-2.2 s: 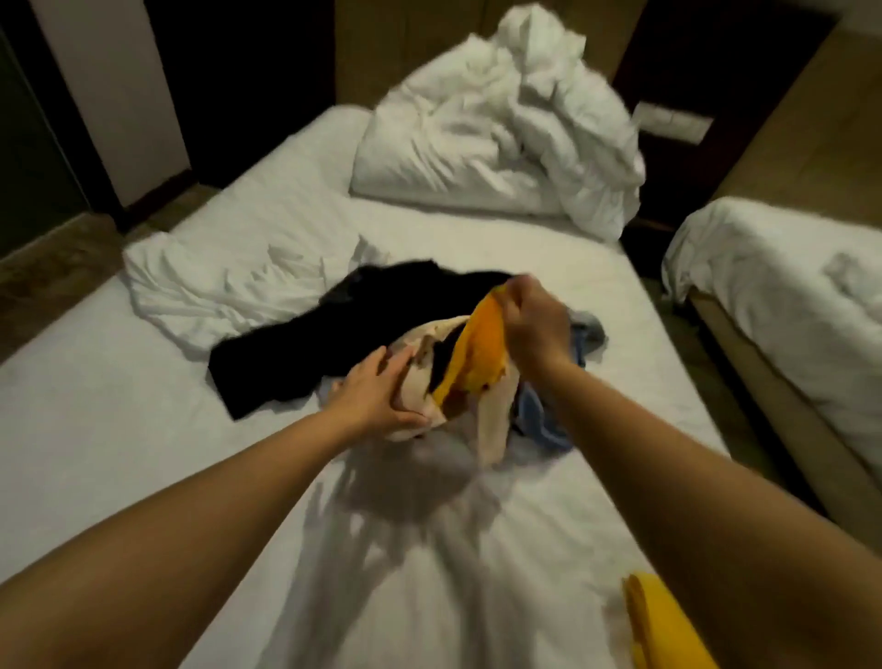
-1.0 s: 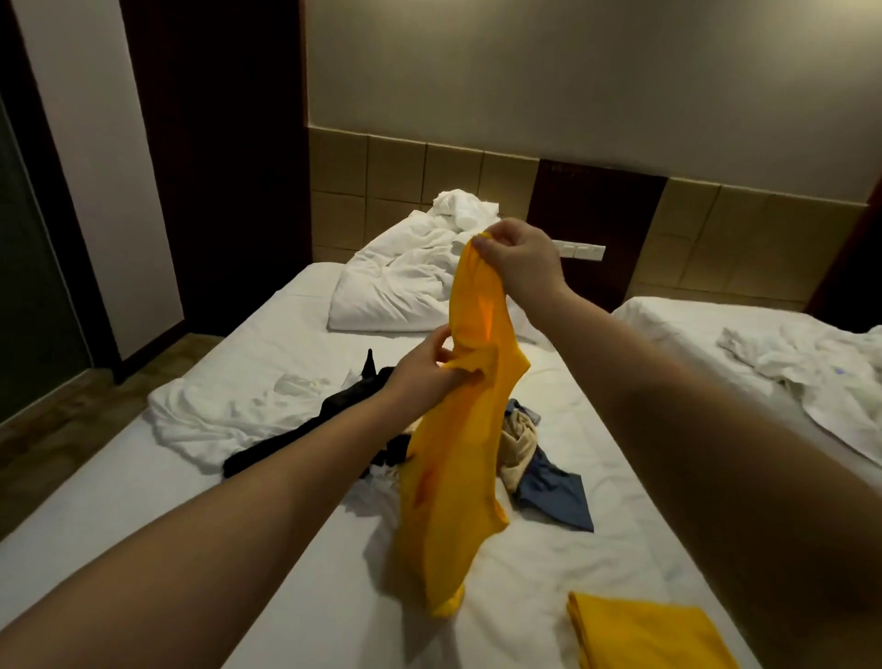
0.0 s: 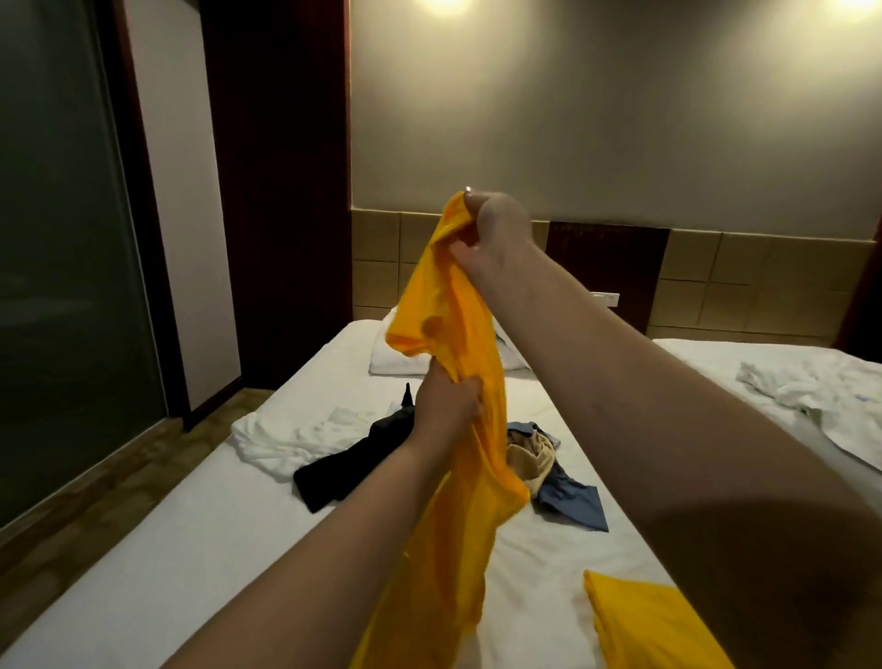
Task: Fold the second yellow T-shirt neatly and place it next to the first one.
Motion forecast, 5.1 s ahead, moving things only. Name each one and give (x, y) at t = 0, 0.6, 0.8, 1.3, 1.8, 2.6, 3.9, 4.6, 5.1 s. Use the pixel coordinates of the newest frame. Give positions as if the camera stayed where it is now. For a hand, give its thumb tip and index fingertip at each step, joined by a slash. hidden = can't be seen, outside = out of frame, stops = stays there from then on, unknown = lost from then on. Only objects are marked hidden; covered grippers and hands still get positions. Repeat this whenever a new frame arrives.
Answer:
yellow T-shirt: (466, 462) (435, 538) (453, 543) (488, 492) (465, 509) (476, 493) (399, 364) (421, 435) (472, 418)
left hand: (481, 364)/(455, 346) (470, 395)/(490, 402) (478, 397)/(503, 406) (405, 441)/(421, 451) (388, 393)/(381, 412) (362, 373)/(362, 374) (466, 185)/(455, 202) (360, 273)/(359, 280) (393, 273)/(381, 273)
right hand: (462, 200)/(459, 201) (496, 406)/(479, 407) (505, 444)/(489, 451) (535, 341)/(546, 342) (550, 399)/(552, 407) (548, 388)/(546, 388) (520, 260)/(521, 267) (507, 379)/(507, 377) (582, 307)/(571, 301)

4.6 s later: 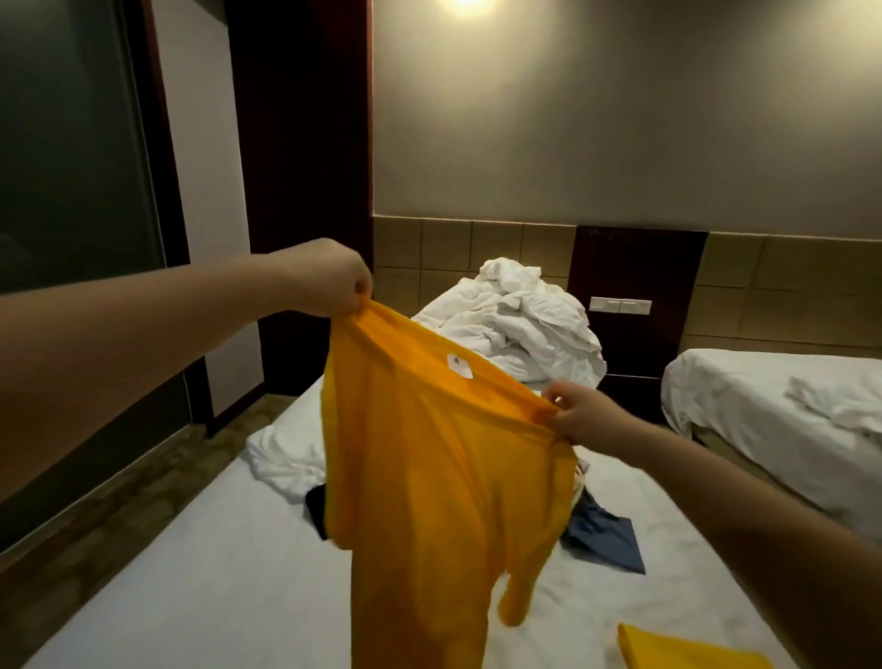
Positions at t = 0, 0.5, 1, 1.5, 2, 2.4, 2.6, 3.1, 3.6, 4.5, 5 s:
yellow T-shirt: (434, 483) (493, 469) (481, 493) (496, 505) (493, 490) (485, 497) (490, 508) (475, 478) (495, 464) (475, 641) (467, 629)
left hand: (367, 298)/(366, 304) (403, 299)/(390, 299) (376, 300)/(379, 310) (374, 345)/(382, 340) (389, 296)/(382, 294) (368, 285)/(379, 291) (367, 297)/(376, 305) (375, 241)/(364, 261) (394, 243)/(375, 243) (470, 474)/(482, 484) (476, 476)/(484, 477)
right hand: (534, 415)/(535, 413) (624, 337)/(611, 329) (643, 331)/(642, 335) (627, 336)/(610, 333) (645, 341)/(628, 344) (631, 339)/(619, 340) (625, 359)/(627, 356) (655, 291)/(641, 306) (681, 225)/(664, 230) (481, 481)/(469, 493) (484, 478)/(474, 474)

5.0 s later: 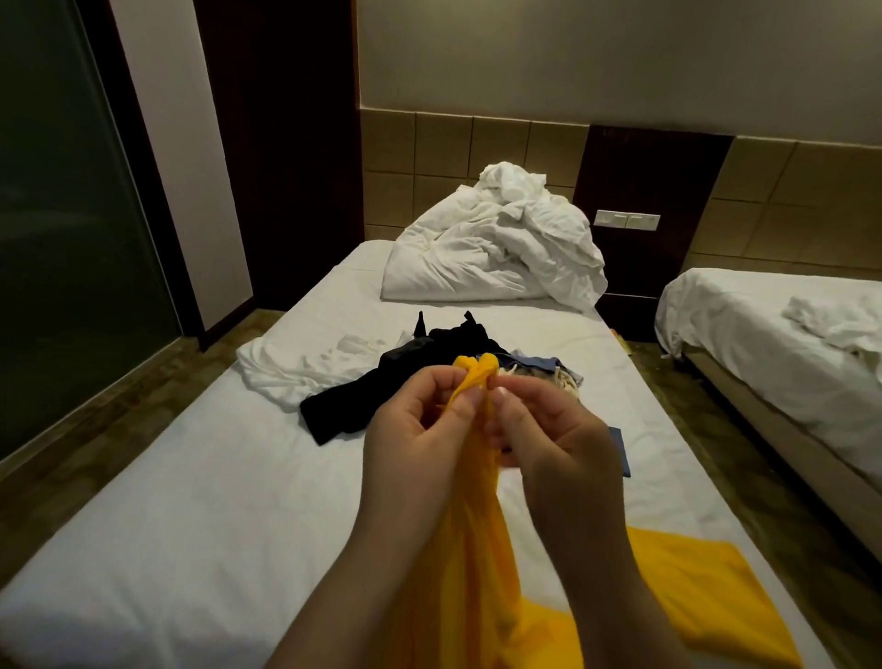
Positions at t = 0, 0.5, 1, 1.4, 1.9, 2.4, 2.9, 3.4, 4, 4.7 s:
yellow T-shirt: (469, 538) (442, 472) (499, 392) (536, 422) (533, 394) (508, 376) (506, 376) (513, 387) (517, 358) (532, 523)
left hand: (481, 380)/(490, 381) (472, 299)/(489, 288) (485, 267)/(490, 271) (481, 370)/(455, 412) (424, 270)/(441, 267) (396, 181)/(406, 189) (412, 173)/(430, 162) (424, 187)/(424, 191) (392, 106)/(396, 84) (274, 301)/(385, 278)
right hand: (490, 382)/(480, 377) (495, 313)/(472, 312) (532, 146)/(524, 144) (573, 196)/(566, 189) (678, 142)/(661, 138) (633, 141)/(630, 145) (662, 196)/(652, 185) (661, 188)/(649, 181) (672, 74)/(683, 25) outside/(661, 249)

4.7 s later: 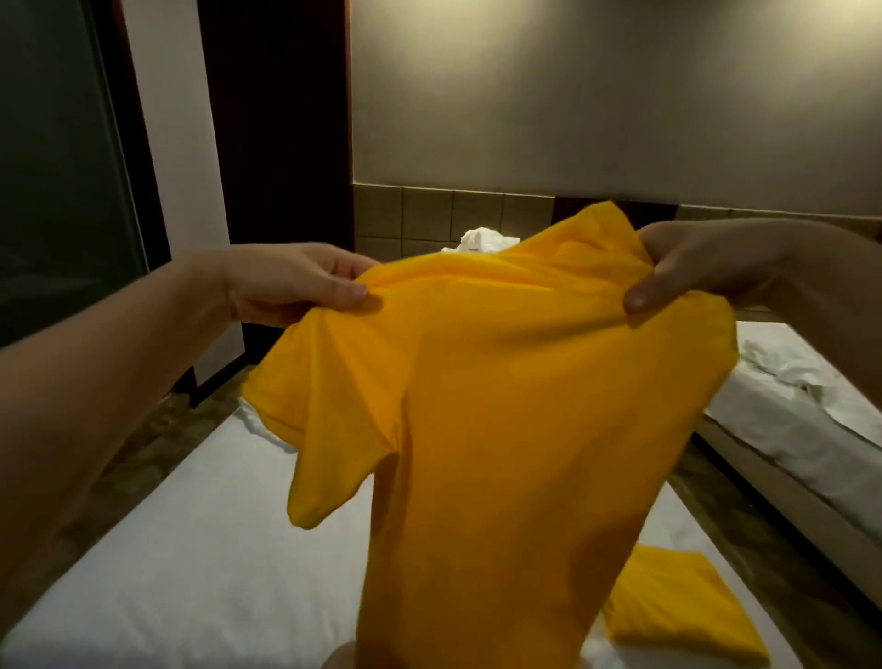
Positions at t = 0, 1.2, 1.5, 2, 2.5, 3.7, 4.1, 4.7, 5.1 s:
yellow T-shirt: (503, 441) (458, 426) (455, 607) outside outside outside outside outside outside
left hand: (362, 308)/(405, 307) (373, 434)/(376, 436) outside outside outside unknown
right hand: (682, 315)/(573, 285) (525, 430)/(526, 428) outside outside outside (494, 665)/outside outside (429, 642)/(450, 645) outside/(444, 640)

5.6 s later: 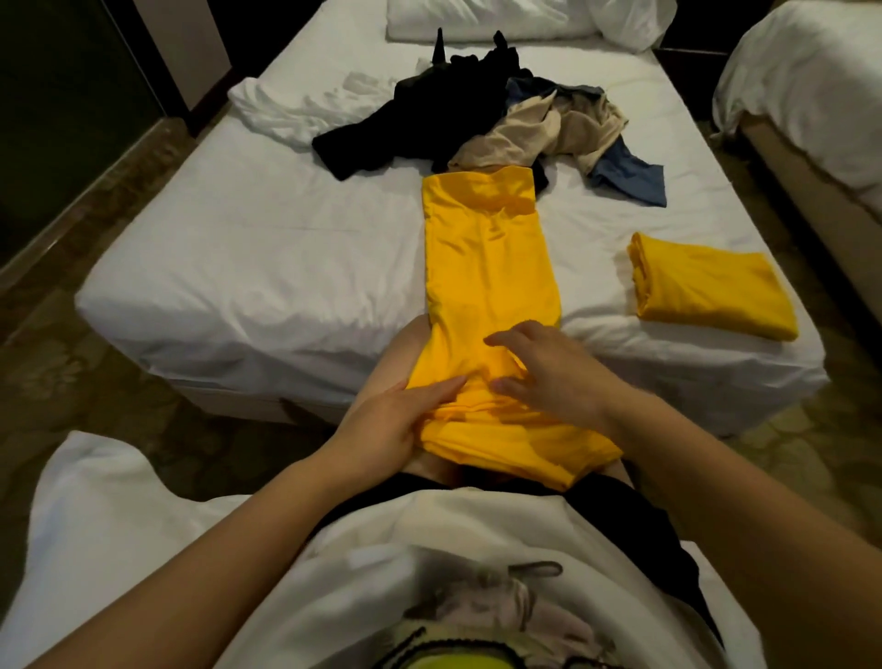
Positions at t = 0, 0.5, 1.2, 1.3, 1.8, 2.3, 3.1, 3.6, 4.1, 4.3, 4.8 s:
yellow T-shirt: (489, 324) (492, 323) (488, 329) (489, 324) (464, 329) (465, 365) (471, 291) (473, 288) (474, 288) stops
left hand: (462, 438)/(459, 362) (413, 417)/(444, 359) (444, 467)/(453, 377) (446, 430)/(450, 396) (390, 398)/(407, 395) (389, 431)/(421, 414) (419, 233)/(433, 253) (433, 248)/(424, 255) (441, 334)/(407, 312) (423, 351)/(400, 325) (417, 354)/(422, 341)
right hand: (484, 380)/(484, 334) (514, 472)/(488, 416) (571, 437)/(559, 407) (567, 431)/(555, 402) (570, 412)/(547, 389) (577, 434)/(562, 426) (522, 227)/(529, 240) (526, 241)/(535, 256) (513, 349)/(537, 346) (520, 352)/(546, 349) (539, 351)/(543, 347)

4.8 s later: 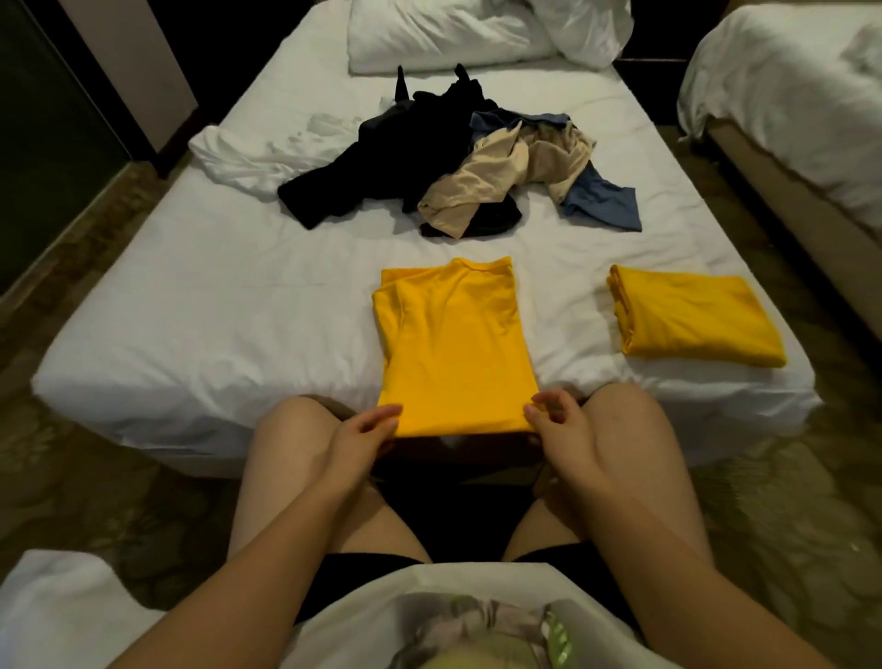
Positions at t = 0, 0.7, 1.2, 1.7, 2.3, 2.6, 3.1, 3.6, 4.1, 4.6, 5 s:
yellow T-shirt: (453, 352) (451, 352) (454, 361) (453, 350) (453, 348) (453, 347) (453, 349) (456, 346) (646, 281) (685, 310) (684, 309)
left hand: (397, 420)/(401, 403) (384, 422)/(385, 411) (389, 346)/(386, 363) (403, 296)/(389, 317) (390, 347)/(386, 374) (375, 353)/(372, 376) (376, 323)/(373, 344) (414, 325)/(383, 304) (619, 271)/(594, 242) (659, 306)/(632, 277) (672, 303)/(655, 287)
right hand: (524, 406)/(528, 403) (521, 411)/(522, 411) (521, 346)/(521, 353) (506, 297)/(513, 318) (518, 348)/(522, 359) (525, 340)/(529, 353) (523, 316)/(529, 331) (503, 316)/(531, 304) (707, 263)/(708, 245) (736, 289)/(740, 275) (714, 280)/(732, 256)

